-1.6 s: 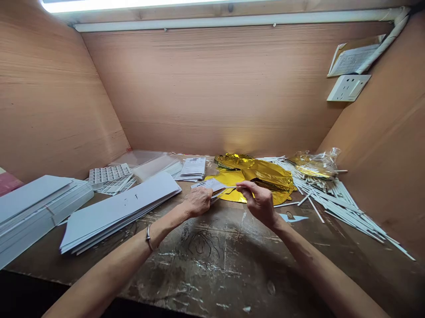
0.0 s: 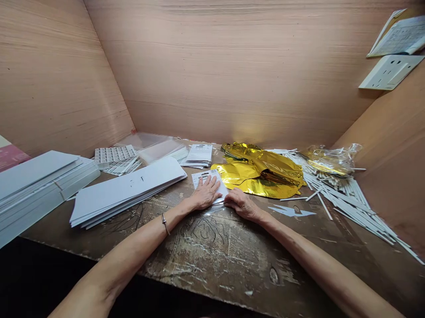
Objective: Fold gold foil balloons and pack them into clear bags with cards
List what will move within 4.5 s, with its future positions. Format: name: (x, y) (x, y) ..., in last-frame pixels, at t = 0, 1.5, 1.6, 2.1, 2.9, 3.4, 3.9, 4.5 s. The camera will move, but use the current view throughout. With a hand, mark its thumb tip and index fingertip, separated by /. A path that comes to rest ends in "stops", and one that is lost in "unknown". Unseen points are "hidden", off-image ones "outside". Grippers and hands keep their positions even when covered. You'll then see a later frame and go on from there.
bagged white printed card pack: (211, 188) (210, 188) (210, 188) (207, 163) (201, 150) (204, 154) stops
gold foil balloon: (275, 167) (275, 167) (275, 167) (275, 167) (276, 161) (278, 169) (279, 169) (277, 182)
left hand: (221, 195)/(221, 183) (209, 203)/(216, 200) (208, 203)/(214, 197) (201, 180)/(208, 174) (213, 153)/(211, 149) (277, 171)/(276, 164) (276, 170)/(271, 169) (285, 167)/(276, 171)
right hand: (227, 204)/(227, 204) (227, 199)/(230, 197) (226, 200)/(229, 192) (219, 178)/(225, 178) (258, 157)/(260, 150) (284, 171)/(284, 172) (300, 172)/(296, 173) (282, 175)/(280, 163)

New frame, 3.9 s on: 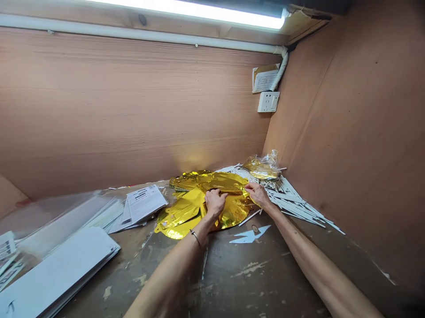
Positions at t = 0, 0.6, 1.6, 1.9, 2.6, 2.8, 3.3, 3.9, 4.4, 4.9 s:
gold foil balloon: (229, 193) (228, 212) (166, 193) (143, 187) (164, 263) (165, 263) (181, 276) (171, 292) (166, 301) (163, 270)
left hand: (227, 194)/(223, 194) (231, 192)/(225, 198) (162, 209)/(167, 202) (128, 216)/(137, 208) (101, 241)/(113, 232) (116, 236)/(121, 234) (189, 273)/(190, 275) outside/(184, 315) outside/(173, 308) outside/(172, 286)
right hand: (247, 189)/(245, 191) (231, 202)/(226, 189) (150, 122)/(166, 127) (176, 129)/(193, 131) (218, 292)/(212, 298) (220, 290)/(210, 292) (221, 296)/(215, 299) (153, 285)/(158, 277) (156, 264)/(156, 260) (179, 317)/(171, 315)

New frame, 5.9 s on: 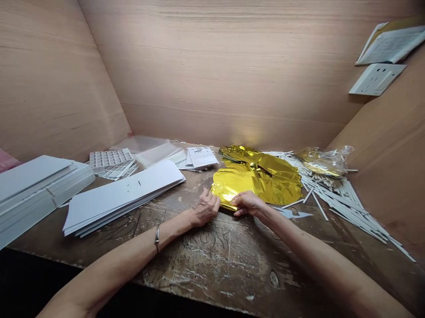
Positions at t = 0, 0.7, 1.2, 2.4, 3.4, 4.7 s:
gold foil balloon: (226, 196) (219, 213) (214, 217) (212, 218) (223, 213) hidden
white folding printed card: (126, 193) (126, 193) (127, 189) (122, 191) (194, 206) (218, 213)
left hand: (217, 204)/(218, 203) (206, 197)/(207, 199) (162, 194)/(155, 188) (148, 201)/(142, 196) (197, 213)/(204, 206) (224, 240)/(221, 212)
right hand: (231, 202)/(234, 201) (228, 204)/(236, 211) (220, 210)/(227, 216) (219, 210)/(225, 216) (229, 206)/(233, 212) (231, 194)/(231, 195)

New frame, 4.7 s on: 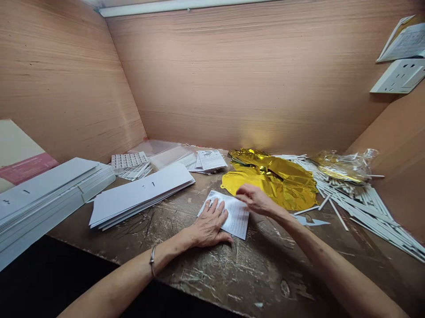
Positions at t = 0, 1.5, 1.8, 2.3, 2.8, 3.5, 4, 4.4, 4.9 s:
white folding printed card: (226, 214) (214, 190) (234, 175) (244, 172) (246, 173) (231, 215) (228, 199) (233, 199) (230, 196)
clear plastic bag: (169, 158) (172, 154) (197, 150) (202, 170) (210, 173) (211, 180) (225, 162) (232, 190) (230, 196)
left hand: (232, 243)/(229, 215) (176, 153)/(176, 152) (193, 153)/(197, 153) (217, 181)/(211, 170) (216, 191)/(214, 196) (205, 187)/(208, 193) (226, 193)/(229, 185) (225, 210)/(228, 206) (219, 198)/(222, 197)
right hand: (239, 197)/(239, 198) (234, 202)/(224, 206) (245, 183)/(240, 185) (251, 178)/(248, 178) (254, 175)/(253, 174) (242, 209)/(240, 211) (242, 199)/(240, 188) (243, 205)/(237, 201) (241, 207)/(236, 206)

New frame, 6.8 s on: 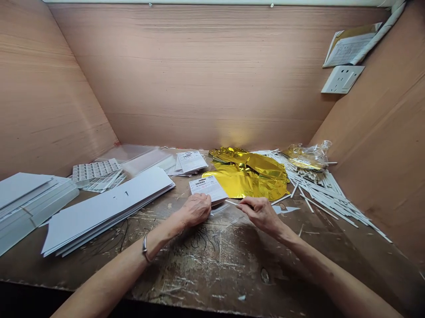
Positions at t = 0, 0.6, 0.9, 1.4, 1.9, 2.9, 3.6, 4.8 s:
white folding printed card: (208, 191) (204, 191) (211, 183) (199, 176) (199, 177) (207, 188) (203, 180) hidden
clear plastic bag: (209, 193) (205, 193) (211, 183) (199, 177) (199, 178) (207, 188) (203, 180) hidden
white straw: (235, 203) (230, 196) (225, 179) (210, 177) (208, 188) (245, 178) (223, 185) (227, 168)
left hand: (209, 204)/(207, 204) (209, 204)/(208, 205) (206, 186)/(204, 189) (198, 189)/(196, 186) (199, 192)/(201, 185) (193, 189)/(195, 186) (192, 193)/(193, 186) unknown
right hand: (240, 205)/(240, 211) (229, 194)/(232, 192) (227, 178)/(228, 184) (216, 174)/(217, 177) (214, 189)/(217, 196) (247, 186)/(242, 189) (220, 186)/(216, 188) (234, 159)/(236, 164)

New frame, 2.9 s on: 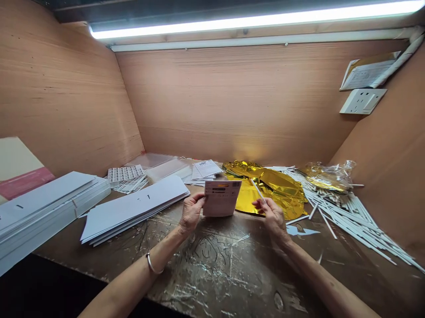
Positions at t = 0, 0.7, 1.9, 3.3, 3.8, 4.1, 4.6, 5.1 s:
white folding printed card: (221, 198) (218, 191) hidden (215, 204) (214, 205) (213, 205) (213, 207) (214, 210)
clear plastic bag: (221, 198) (218, 191) hidden (215, 206) (214, 207) (214, 207) (215, 210) (214, 212)
white straw: (259, 193) (237, 198) (241, 181) (247, 217) (230, 217) hidden hidden hidden
right hand: (261, 200)/(255, 203) (234, 198)/(230, 200) (249, 172)/(250, 177) (261, 220)/(259, 223) (233, 217)/(232, 215) (227, 203)/(228, 200) (236, 228)/(235, 225) (240, 223)/(237, 224)

